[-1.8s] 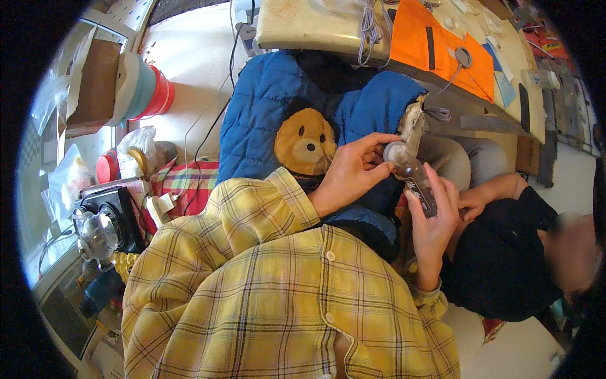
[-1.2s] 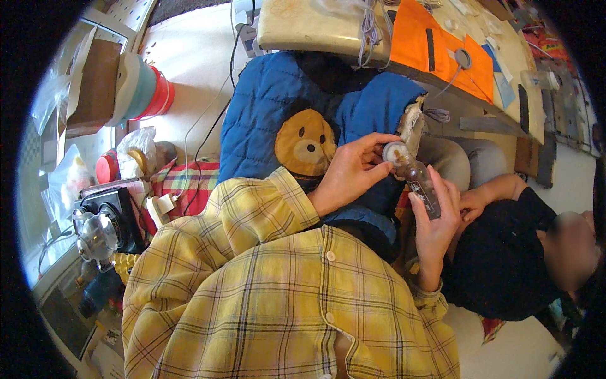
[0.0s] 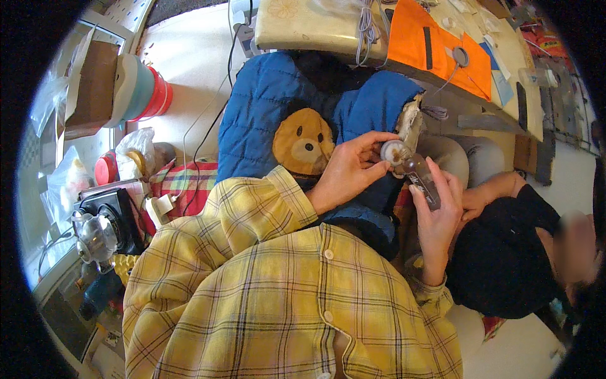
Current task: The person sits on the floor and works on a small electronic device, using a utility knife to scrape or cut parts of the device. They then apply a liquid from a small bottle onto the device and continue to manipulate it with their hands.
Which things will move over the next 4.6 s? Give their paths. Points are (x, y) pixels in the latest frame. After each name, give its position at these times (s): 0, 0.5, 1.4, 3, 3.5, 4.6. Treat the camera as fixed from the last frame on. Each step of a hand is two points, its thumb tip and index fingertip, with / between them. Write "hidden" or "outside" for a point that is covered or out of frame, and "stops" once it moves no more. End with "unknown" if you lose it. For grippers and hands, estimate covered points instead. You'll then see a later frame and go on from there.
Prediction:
small clear bottle: (421, 179) (420, 180) (426, 183) hidden (418, 179) (438, 175)
round gray wired electrode: (393, 152) (393, 152) (392, 150) (393, 149) (393, 150) (383, 126)
left hand: (390, 167)/(397, 138) (389, 167)/(397, 139) (389, 166)/(395, 137) (389, 167)/(396, 136) (387, 166)/(396, 135) (378, 143)/(384, 112)

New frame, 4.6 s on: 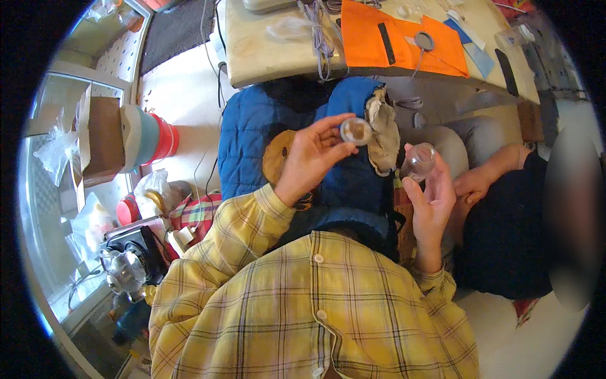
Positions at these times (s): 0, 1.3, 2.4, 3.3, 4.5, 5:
small clear bottle: (418, 164) (416, 58) (272, 29) stops
round gray wired electrode: (355, 131) (342, 117) (351, 121) (349, 146) stops
left hand: (353, 147)/(354, 118) (338, 133)/(341, 103) (350, 137)/(348, 106) (335, 131)/(362, 130) (344, 125)/(371, 132) (345, 128)/(372, 135)
right hand: (404, 180)/(424, 149) (411, 66)/(416, 40) (379, 142)/(370, 145) (371, 141)/(371, 140) (407, 97)/(408, 99) (370, 41)/(368, 37)

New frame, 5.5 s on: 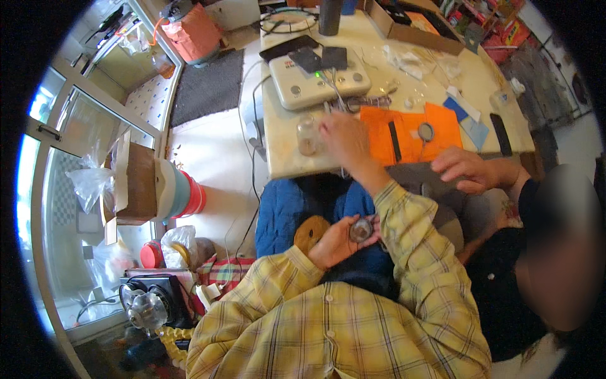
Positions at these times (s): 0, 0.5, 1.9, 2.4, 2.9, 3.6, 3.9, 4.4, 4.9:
round gray wired electrode: (361, 229) (369, 233) stops
white cotton wad: (323, 128) (386, 239) (383, 234) (380, 235) (376, 236) (381, 241) (372, 235) (381, 231) (381, 227)
left hand: (355, 215)/(373, 217) (364, 218)/(385, 216) (366, 222)/(384, 218) (365, 222)/(383, 220) (362, 222)/(381, 220) stops
right hand: (322, 131)/(326, 125) (392, 242)/(394, 233) (385, 235)/(387, 230) (373, 236)/(374, 233) (380, 232)/(381, 231) (385, 239)/(387, 235) (375, 234)/(377, 229) (381, 231)/(383, 228) (385, 226)/(385, 223)

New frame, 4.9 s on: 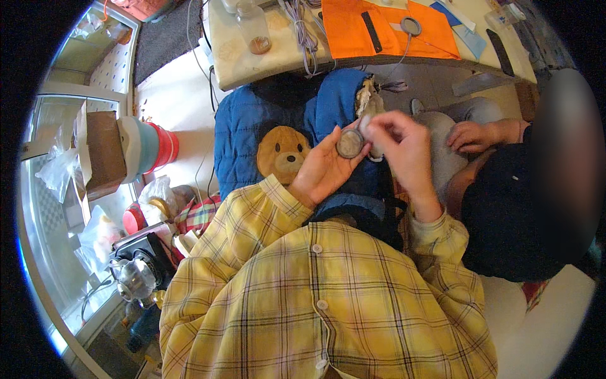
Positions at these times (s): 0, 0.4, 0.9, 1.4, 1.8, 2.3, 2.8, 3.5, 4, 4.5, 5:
white cotton wad: (365, 126) (358, 147) (357, 145) (356, 142) (355, 140) (354, 145) (351, 143) (348, 139) (409, 124) (412, 104) (359, 139)
right hand: (371, 128)/(371, 125) (362, 146)/(366, 143) (355, 151)/(359, 147) (353, 147)/(352, 140) (361, 142)/(360, 134) (350, 153)/(355, 143) (348, 147)/(351, 141) (357, 143)/(356, 138) (415, 128)/(415, 124) (420, 112)/(422, 106) (369, 144)/(368, 136)

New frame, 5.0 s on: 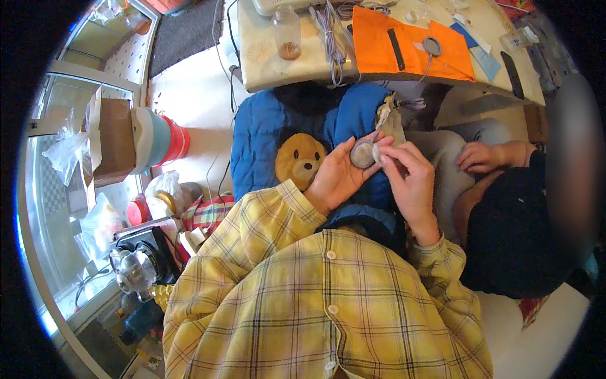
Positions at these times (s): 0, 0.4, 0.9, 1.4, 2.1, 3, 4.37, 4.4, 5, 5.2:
round gray wired electrode: (363, 153) (363, 155) (366, 152) (363, 154) (369, 157) (361, 99) (389, 43) (388, 44) (382, 40) (382, 40)
white cotton wad: (377, 153) (374, 150) (365, 150) (366, 154) (365, 160) hidden hidden hidden (410, 100) (405, 129)
left hand: (352, 135)/(379, 133) (355, 136)/(379, 132) (357, 137)/(380, 133) (355, 136)/(378, 131) (358, 139)/(381, 134) (358, 64)/(384, 101) (369, 92)/(376, 83) (368, 93)/(376, 83) (398, 103)/(396, 93) (394, 119)/(387, 115)
right hand: (385, 158)/(385, 150) (380, 154)/(380, 146) (367, 160)/(368, 153) (372, 159)/(376, 155) (372, 164)/(377, 157) (405, 99)/(394, 93) (394, 71)/(389, 63) (392, 70)/(388, 62) (410, 91)/(410, 69) (412, 116)/(409, 94)

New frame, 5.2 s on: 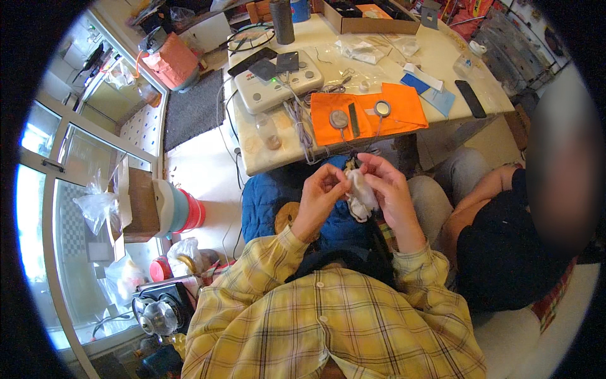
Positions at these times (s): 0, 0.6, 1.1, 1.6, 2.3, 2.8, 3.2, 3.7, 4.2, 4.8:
white cotton wad: (360, 188) (346, 206) (340, 209) (335, 205) (334, 212) (334, 209) (336, 211) (338, 214) (337, 207) (333, 194)
left hand: (350, 182)/(346, 180) (335, 208)/(328, 196) (330, 213)/(328, 204) (326, 204)/(329, 205) (332, 208)/(330, 200) (330, 204)/(331, 194) (334, 208)/(335, 198) (338, 211)/(340, 201) (334, 204)/(336, 192) (329, 189)/(334, 185)
right hand: (362, 176)/(359, 160) (343, 204)/(346, 187) (342, 209)/(343, 206) (347, 200)/(344, 196) (352, 202)/(345, 194) (338, 204)/(338, 202) (352, 197)/(340, 202) (343, 208)/(344, 205) (339, 194)/(338, 196) (342, 183)/(342, 181)

